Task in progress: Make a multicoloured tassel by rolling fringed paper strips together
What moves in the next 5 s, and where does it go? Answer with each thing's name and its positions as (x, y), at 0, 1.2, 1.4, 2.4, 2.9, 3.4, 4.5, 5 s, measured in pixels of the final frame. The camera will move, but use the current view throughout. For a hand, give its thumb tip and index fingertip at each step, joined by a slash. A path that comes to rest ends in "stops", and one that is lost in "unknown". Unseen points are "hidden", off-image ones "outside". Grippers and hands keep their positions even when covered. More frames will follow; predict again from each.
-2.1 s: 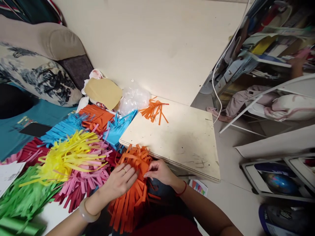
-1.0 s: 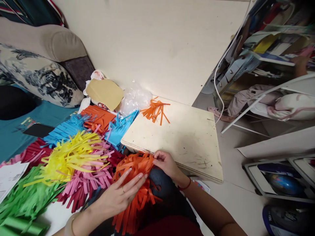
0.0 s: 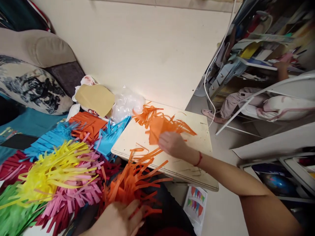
orange fringed paper sheet: (158, 128) (137, 114) (138, 114) (160, 141) (165, 143) (160, 140) stops
left hand: (140, 211)/(147, 203) (130, 121)/(126, 99) (128, 116)/(133, 113) (154, 149)/(158, 143) (157, 150)/(162, 145) (152, 142)/(150, 147) (152, 148)/(159, 141) (156, 143)/(158, 142)
right hand: (160, 141)/(163, 144) (153, 111)/(153, 109) (145, 119)/(145, 108) (186, 133)/(178, 125) (191, 148)/(187, 152) (168, 142)/(175, 146) (168, 137)/(173, 139) (163, 142)/(163, 137)

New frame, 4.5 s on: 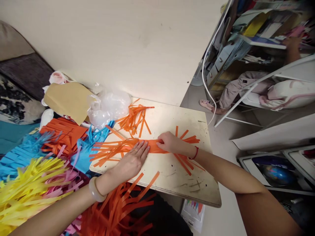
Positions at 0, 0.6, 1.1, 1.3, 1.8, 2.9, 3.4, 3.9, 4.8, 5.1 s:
orange fringed paper sheet: (152, 146) (151, 146) (149, 142) (149, 144) (146, 144) (149, 143) (146, 144) (146, 144) (146, 143) (143, 144)
left hand: (141, 158)/(149, 148) (145, 152)/(148, 149) (144, 148)/(143, 149) (140, 151)/(142, 150) (135, 144)/(133, 149) (139, 148)/(139, 150) (137, 147)/(140, 148) (134, 150)/(136, 150) (131, 148)/(136, 145) (134, 150)/(138, 148)
right hand: (160, 143)/(165, 146) (152, 151)/(153, 144) (155, 146)/(156, 148) (156, 148)/(156, 149) (158, 139)/(163, 144) (159, 149)/(155, 146) (153, 144)/(152, 145) (156, 143)/(157, 147) (155, 138)/(155, 139) (156, 148)/(148, 143)

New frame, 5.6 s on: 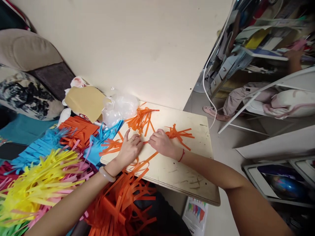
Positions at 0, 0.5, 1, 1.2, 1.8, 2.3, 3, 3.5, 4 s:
orange fringed paper sheet: (146, 142) (148, 141) (145, 142) (149, 141) (154, 150) (140, 152) (109, 155) (104, 158) (126, 149)
left hand: (142, 144)/(142, 147) (139, 143)/(137, 145) (138, 144)/(143, 144) (140, 146)/(142, 146) (142, 145)/(151, 141) (138, 128)/(138, 122) (83, 130)/(90, 134) (92, 128)/(101, 130) (125, 135)/(131, 135)
right hand: (151, 141)/(152, 144) (159, 137)/(160, 140) (155, 143)/(147, 143) (162, 139)/(157, 140) (151, 152)/(151, 156) (134, 142)/(132, 144) (125, 105)/(123, 107) (120, 106)/(121, 105) (131, 132)/(131, 130)

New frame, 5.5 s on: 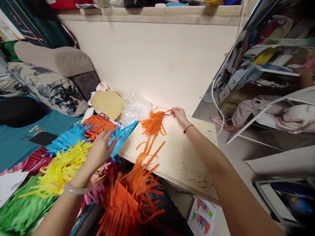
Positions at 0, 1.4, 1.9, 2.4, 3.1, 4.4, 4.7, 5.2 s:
light blue fringed paper sheet: hidden (105, 143) (102, 137) (170, 122) (177, 149) (174, 156) stops
left hand: (117, 137)/(116, 129) (106, 150)/(107, 152) (105, 141)/(98, 137) (158, 135)/(162, 134) (168, 161)/(167, 162) (171, 165)/(175, 160) (166, 166)/(171, 159) (168, 164)/(172, 159)
right hand: (172, 110)/(170, 112) (107, 148)/(106, 147) (97, 125)/(99, 128) (171, 119)/(167, 120) (217, 151)/(210, 141) (178, 155)/(181, 156) (177, 151)/(179, 154) (179, 151)/(181, 151)

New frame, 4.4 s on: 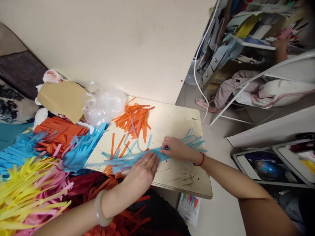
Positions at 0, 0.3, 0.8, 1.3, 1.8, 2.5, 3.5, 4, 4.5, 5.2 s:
light blue fringed paper sheet: (157, 155) (156, 154) (156, 154) (156, 150) (159, 150) (158, 157) (157, 157) (163, 154) (156, 154) (158, 154)
left hand: (152, 167)/(157, 160) (148, 168)/(154, 158) (151, 164)/(155, 157) (143, 155)/(147, 153) (148, 160)/(154, 149) (145, 171)/(154, 161) (144, 157)/(141, 162) (153, 171)/(162, 160) (153, 171)/(158, 159) (148, 158)/(150, 158)
right hand: (161, 151)/(165, 152) (159, 147)/(163, 150) (162, 147)/(165, 146) (165, 150)/(163, 150) (163, 150)/(162, 151) (165, 162)/(163, 160) (167, 152)/(172, 155) (167, 151)/(171, 153) (161, 171)/(156, 158) (167, 155)/(168, 156)

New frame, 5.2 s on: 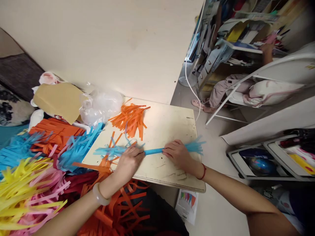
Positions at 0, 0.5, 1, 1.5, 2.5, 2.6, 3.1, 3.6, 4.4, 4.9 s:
light blue fringed paper sheet: (154, 151) (151, 151) (146, 150) (150, 152) (151, 150) (150, 151) (151, 150) (157, 148) (124, 155) (84, 157)
left hand: (144, 155)/(146, 155) (138, 151)/(138, 153) (141, 154)/(145, 154) (145, 152)/(144, 156) (138, 151)/(137, 153) (138, 151)/(141, 149) (139, 153)/(142, 155) (146, 150)/(155, 144) (107, 136)/(111, 122) (50, 131)/(64, 132)
right hand: (163, 152)/(163, 153) (164, 148)/(166, 151) (157, 155)/(148, 150) (155, 153)/(153, 149) (163, 145)/(165, 148) (162, 145)/(164, 146) (166, 147)/(160, 147) (154, 153)/(154, 152) (110, 142)/(111, 142) (96, 96)/(97, 97)

